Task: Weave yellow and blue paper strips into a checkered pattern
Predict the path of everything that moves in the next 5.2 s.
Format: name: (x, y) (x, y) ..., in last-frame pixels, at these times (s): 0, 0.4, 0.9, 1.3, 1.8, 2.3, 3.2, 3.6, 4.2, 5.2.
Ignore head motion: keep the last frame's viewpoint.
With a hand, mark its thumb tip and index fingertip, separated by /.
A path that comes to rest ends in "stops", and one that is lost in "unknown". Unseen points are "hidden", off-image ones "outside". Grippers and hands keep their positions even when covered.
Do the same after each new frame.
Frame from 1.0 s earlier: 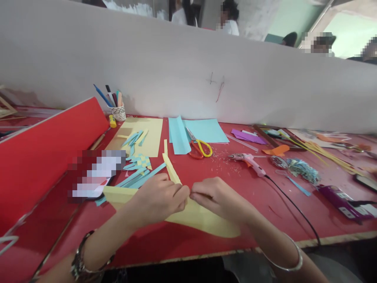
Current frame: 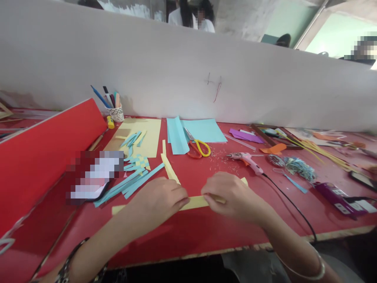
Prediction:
long creased yellow paper sheet: (190, 203) (179, 223) (174, 189) (184, 201) (183, 201) (183, 200) (183, 190) (184, 190) (199, 210) (190, 215)
left hand: (190, 193)/(179, 206) (192, 203)/(172, 215) (168, 190)/(166, 199) (175, 214)/(179, 220) (145, 208)/(149, 213) (136, 209)/(140, 213) (135, 213)/(142, 213) (134, 217)/(145, 215) (124, 194)/(126, 190) (180, 162)/(177, 168)
right hand: (204, 193)/(207, 203) (207, 198)/(207, 209) (233, 178)/(227, 175) (191, 216)/(195, 220) (214, 209)/(218, 218) (220, 205)/(215, 196) (223, 201)/(228, 185) (224, 191)/(212, 186) (228, 177)/(222, 181) (190, 169)/(181, 173)

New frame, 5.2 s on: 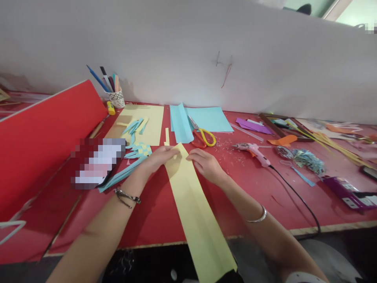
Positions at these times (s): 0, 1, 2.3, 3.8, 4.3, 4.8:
long creased yellow paper sheet: (194, 204) (204, 208) (202, 214) stops
left hand: (184, 151)/(181, 158) (187, 152)/(187, 156) (193, 156)/(187, 165) (191, 154)/(182, 163) (192, 155)/(183, 164) (158, 143)/(153, 132)
right hand: (194, 159)/(185, 162) (189, 159)/(195, 161) (193, 157)/(198, 165) (192, 155)/(196, 163) (189, 161)/(198, 167) (191, 159)/(193, 168)

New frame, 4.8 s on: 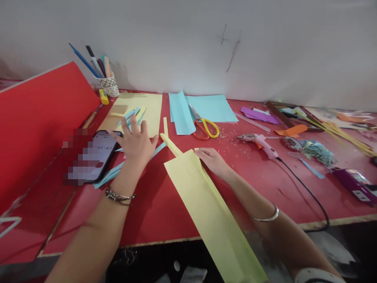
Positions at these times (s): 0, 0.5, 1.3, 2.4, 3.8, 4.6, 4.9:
long creased yellow paper sheet: (206, 208) (205, 208) (210, 208) (214, 208) (210, 201) (207, 196) (207, 198)
narrow yellow paper strip: hidden hidden hidden hidden hidden (206, 147) (195, 149)
left hand: (157, 135)/(151, 123) (146, 132)/(132, 123) (194, 153)/(189, 161) (195, 155)/(188, 165) (189, 150)/(178, 159) (184, 143)/(179, 153) (184, 145)/(179, 154)
right hand: (193, 152)/(196, 162) (194, 152)/(197, 162) (194, 153)/(200, 161) (194, 156)/(205, 162) (190, 159)/(203, 163) (197, 151)/(203, 164) (191, 161)/(206, 166)

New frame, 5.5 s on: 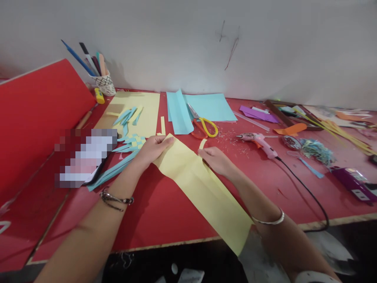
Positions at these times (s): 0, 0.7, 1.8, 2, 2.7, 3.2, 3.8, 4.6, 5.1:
long creased yellow paper sheet: (201, 187) (200, 175) (195, 167) (197, 167) (188, 153) (185, 149) (177, 139) (171, 133) (172, 128)
narrow yellow paper strip: (202, 146) (208, 145) (211, 138) (209, 141) (212, 139) (211, 139) (216, 143) (220, 149) (220, 148)
left hand: (175, 139)/(172, 149) (178, 137)/(183, 136) (179, 140)/(182, 137) (185, 145)/(187, 143) (180, 141)/(184, 138) (178, 137)/(183, 139) (171, 132)/(174, 131) (164, 129)/(167, 128) (178, 137)/(182, 140)
right hand: (197, 152)/(206, 161) (202, 146)/(210, 155) (201, 146)/(211, 156) (204, 144)/(213, 154) (197, 149)/(203, 156) (205, 140)/(217, 152) (199, 146)/(212, 156) (201, 142)/(212, 154) (203, 143)/(204, 156)

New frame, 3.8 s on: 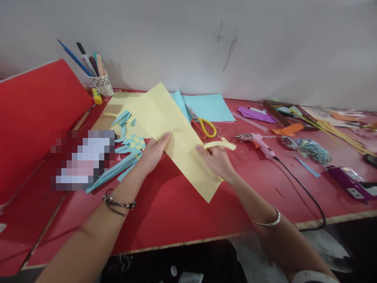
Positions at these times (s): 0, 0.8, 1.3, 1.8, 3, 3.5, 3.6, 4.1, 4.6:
long creased yellow paper sheet: (176, 140) (170, 134) (171, 129) (166, 127) (161, 122) (158, 121) (155, 121) (153, 119) (151, 119)
narrow yellow paper strip: (215, 144) (219, 149) (219, 148) (223, 143) (217, 133) (223, 139) (223, 138) (224, 134) (226, 148)
left hand: (170, 133)/(173, 132) (163, 129)/(166, 128) (177, 138)/(181, 141) unknown
right hand: (198, 147)/(211, 156) (200, 142)/(211, 155) (202, 144)/(203, 157) (204, 141)/(203, 155) (202, 142)/(211, 153) (203, 143)/(213, 154) (205, 141)/(214, 153) (201, 145)/(211, 158) (198, 146)/(204, 158)

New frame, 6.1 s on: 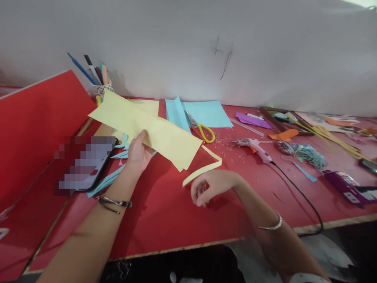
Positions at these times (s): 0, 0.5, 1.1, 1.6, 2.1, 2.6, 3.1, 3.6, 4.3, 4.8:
long creased yellow paper sheet: (148, 127) (154, 128) (159, 121) (196, 116) (198, 118) stops
narrow yellow paper strip: (212, 166) (212, 166) (212, 166) (212, 166) (210, 175) (209, 218) (237, 170) (197, 158) (189, 165) (192, 170)
left hand: (146, 130)/(150, 127) (155, 131)/(156, 131) (156, 129)/(163, 133) (163, 134)/(169, 139) (168, 139)/(177, 149) (200, 253)/(205, 180) (192, 172)/(194, 186) (181, 161)/(187, 165) (177, 161)/(181, 157) (181, 167)/(182, 170)
right hand: (198, 207)/(198, 210) (199, 152)/(197, 147) (198, 138)/(201, 144) (205, 128)/(207, 119) (210, 176)/(205, 180) (210, 213)/(204, 221) (259, 151)/(247, 165) (206, 157)/(211, 170) (196, 169)/(200, 176) (192, 171)/(194, 177)

